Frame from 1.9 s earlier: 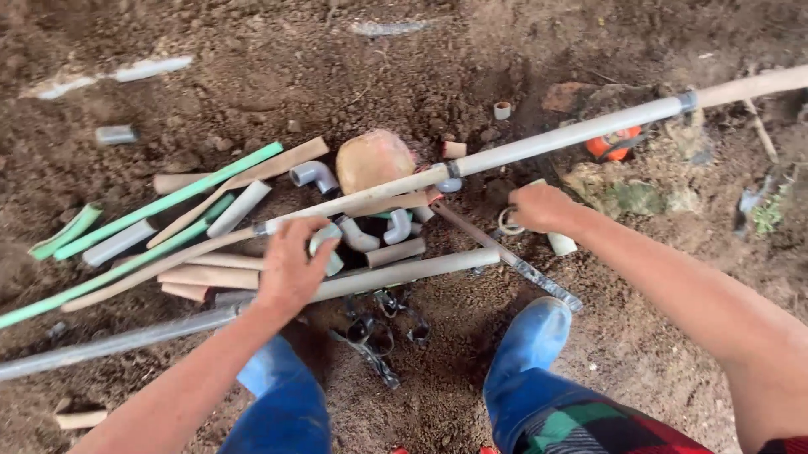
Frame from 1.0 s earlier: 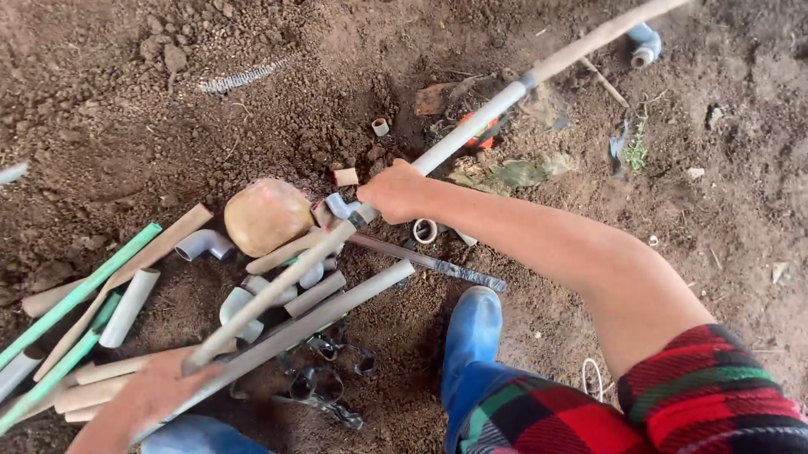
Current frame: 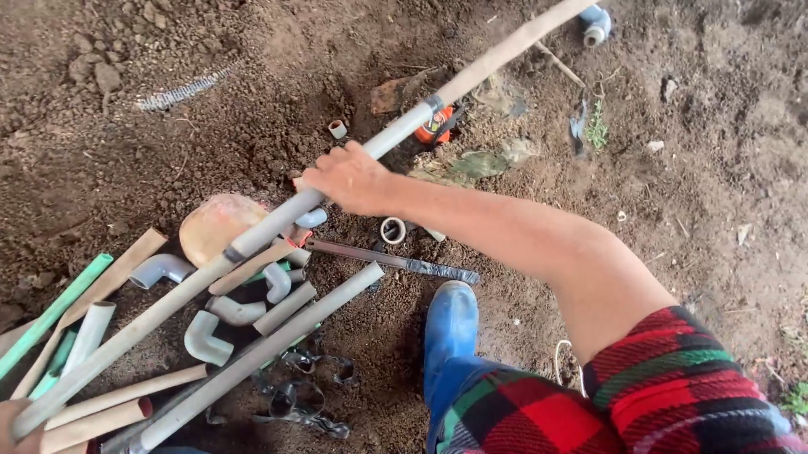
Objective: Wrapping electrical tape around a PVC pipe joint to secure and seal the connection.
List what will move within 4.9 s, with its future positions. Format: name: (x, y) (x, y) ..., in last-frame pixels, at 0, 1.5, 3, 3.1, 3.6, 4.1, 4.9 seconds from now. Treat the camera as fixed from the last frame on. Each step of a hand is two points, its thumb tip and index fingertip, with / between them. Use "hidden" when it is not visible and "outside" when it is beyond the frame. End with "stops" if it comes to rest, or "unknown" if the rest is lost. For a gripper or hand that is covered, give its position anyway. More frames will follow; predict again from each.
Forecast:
long jointed beige and white PVC pipe: (347, 172) (412, 136) (380, 140) (380, 139) (381, 139) (395, 129) (384, 133)
left hand: (49, 412)/(33, 390) (150, 377)/(140, 351) (134, 349)/(104, 356) (136, 347)/(101, 358) (123, 355)/(118, 363) (114, 369)/(89, 371) (113, 370)/(94, 369)
right hand: (332, 183)/(319, 184) (417, 141)/(410, 138) (318, 208)/(320, 190) (316, 207)/(325, 192) (323, 185)/(329, 183) (343, 193)/(317, 165) (328, 196)/(303, 181)

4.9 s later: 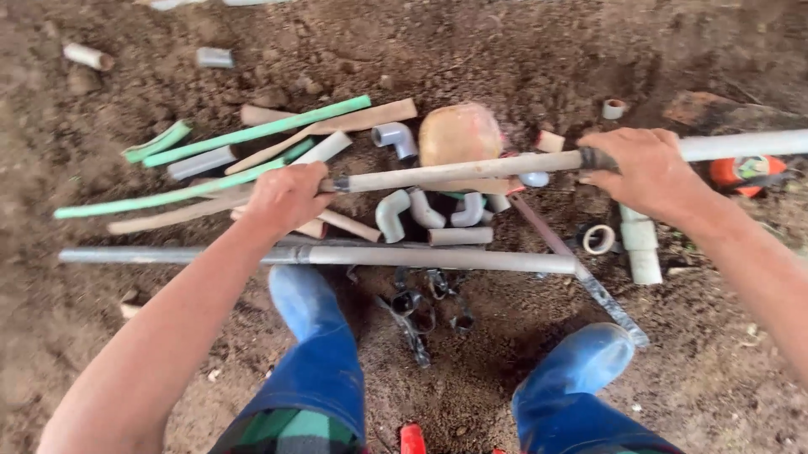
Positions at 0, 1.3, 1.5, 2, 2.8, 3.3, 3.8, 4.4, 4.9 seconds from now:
long jointed beige and white PVC pipe: (710, 148) (697, 150) (694, 147) (692, 150) (688, 149) (690, 151) (693, 151) stops
left hand: (326, 198)/(316, 188) (331, 198)/(326, 193) (328, 197)/(326, 191) (335, 199)/(327, 192) (337, 200)/(330, 192) (334, 200)/(332, 195) (333, 200)/(332, 195) (334, 201)/(332, 196) (344, 197)/(332, 194)
right hand: (594, 174)/(580, 145) (592, 169)/(587, 157) (592, 166)/(587, 152) (593, 168)/(592, 153) (594, 167)/(595, 154) (590, 168)/(593, 156) (593, 168)/(595, 158) (596, 170)/(597, 156) (603, 164)/(599, 147)

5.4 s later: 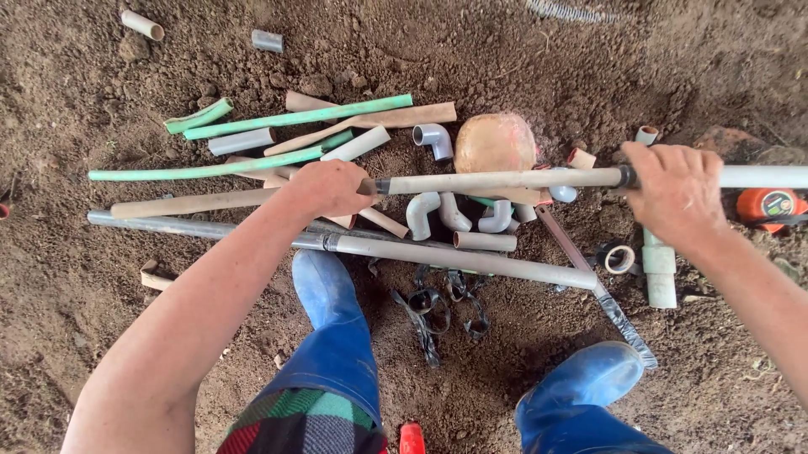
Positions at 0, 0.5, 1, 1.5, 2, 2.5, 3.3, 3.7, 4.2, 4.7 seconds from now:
long jointed beige and white PVC pipe: (742, 177) (755, 182) (686, 115) (558, 171) (553, 175) (552, 172) (655, 182) stops
left hand: (371, 199)/(356, 205) (371, 192)/(369, 191) (374, 160)/(366, 151) (389, 169)/(395, 164) (388, 168)/(384, 157) (387, 166)/(389, 163) (392, 165)/(398, 173) (395, 162)/(400, 170) (387, 163)/(394, 169) (387, 161)/(394, 171)
right hand: (620, 184)/(628, 151) (471, 199)/(441, 140) (409, 131)/(402, 115) (407, 130)/(416, 160) (410, 136)/(413, 167) (414, 133)/(408, 147) (404, 165)/(394, 142) stops

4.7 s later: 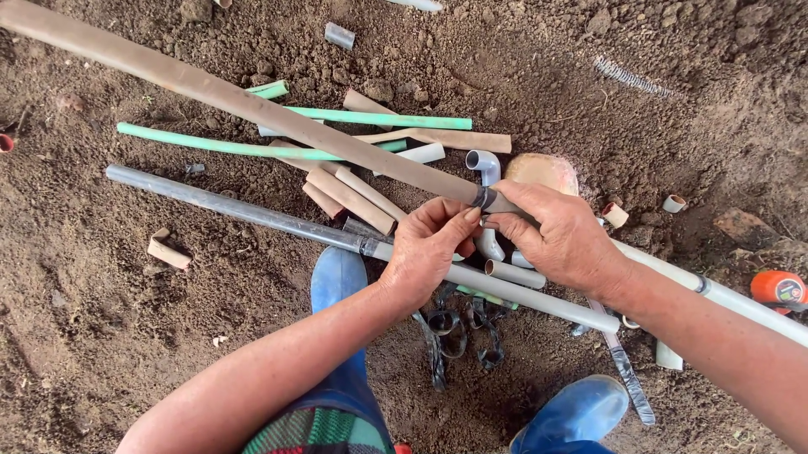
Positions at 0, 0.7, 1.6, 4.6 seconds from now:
long jointed beige and white PVC pipe: (757, 313) (755, 310) (628, 260) outside
left hand: (477, 211)/(478, 221) (471, 212)/(468, 219) (433, 181)/(435, 192) unknown
right hand: (494, 217)/(490, 190) (491, 230)/(487, 193) (503, 238)/(493, 199) outside

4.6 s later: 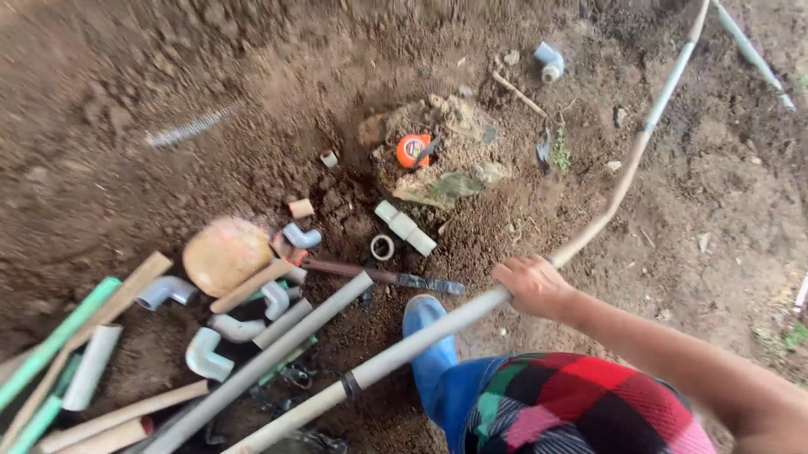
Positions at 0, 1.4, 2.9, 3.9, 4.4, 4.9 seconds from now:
long jointed beige and white PVC pipe: (448, 324) (567, 282) hidden (335, 167) (157, 365) (326, 337)
light grey PVC pipe with black taped joint: (259, 366) (259, 366) (259, 366) (259, 366) (259, 366) (242, 333)
right hand: (513, 282)/(503, 280) (593, 203)/(568, 220) (454, 214)/(428, 187) (311, 163)/(304, 146) (217, 268)/(222, 266) (258, 340)/(251, 327)

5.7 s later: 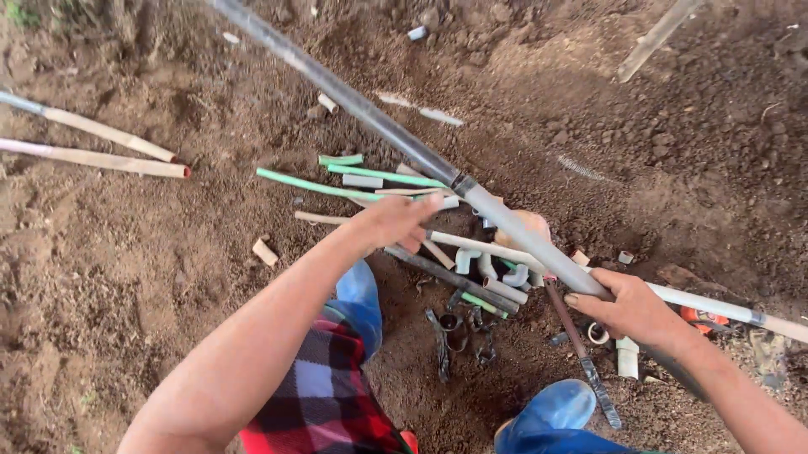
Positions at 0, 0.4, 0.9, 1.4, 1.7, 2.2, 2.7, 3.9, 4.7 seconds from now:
dark grey PVC pipe: (341, 91) (304, 71) (273, 78) (297, 96) (270, 110) (232, 123) (245, 141) (388, 194) (388, 194)
light grey PVC pipe with black taped joint: (549, 255) (563, 276) (571, 253) (585, 257) (592, 250) (607, 238) (646, 238) (555, 194) (571, 184)
left hand: (437, 200)/(425, 217) (415, 123)/(420, 139) (413, 121)/(419, 135) (423, 132)/(416, 151) (391, 129)/(385, 150) (356, 126)/(353, 151) (355, 152)/(360, 172) (543, 159)/(531, 155) (539, 144)/(529, 140)
right hand: (574, 303)/(578, 301) (574, 323)/(569, 304) (601, 272)/(618, 272) (613, 272)/(623, 276) (642, 259)/(655, 274) (696, 262)/(719, 270) (743, 282)/(756, 293) (574, 208)/(566, 181) (606, 209)/(595, 198)

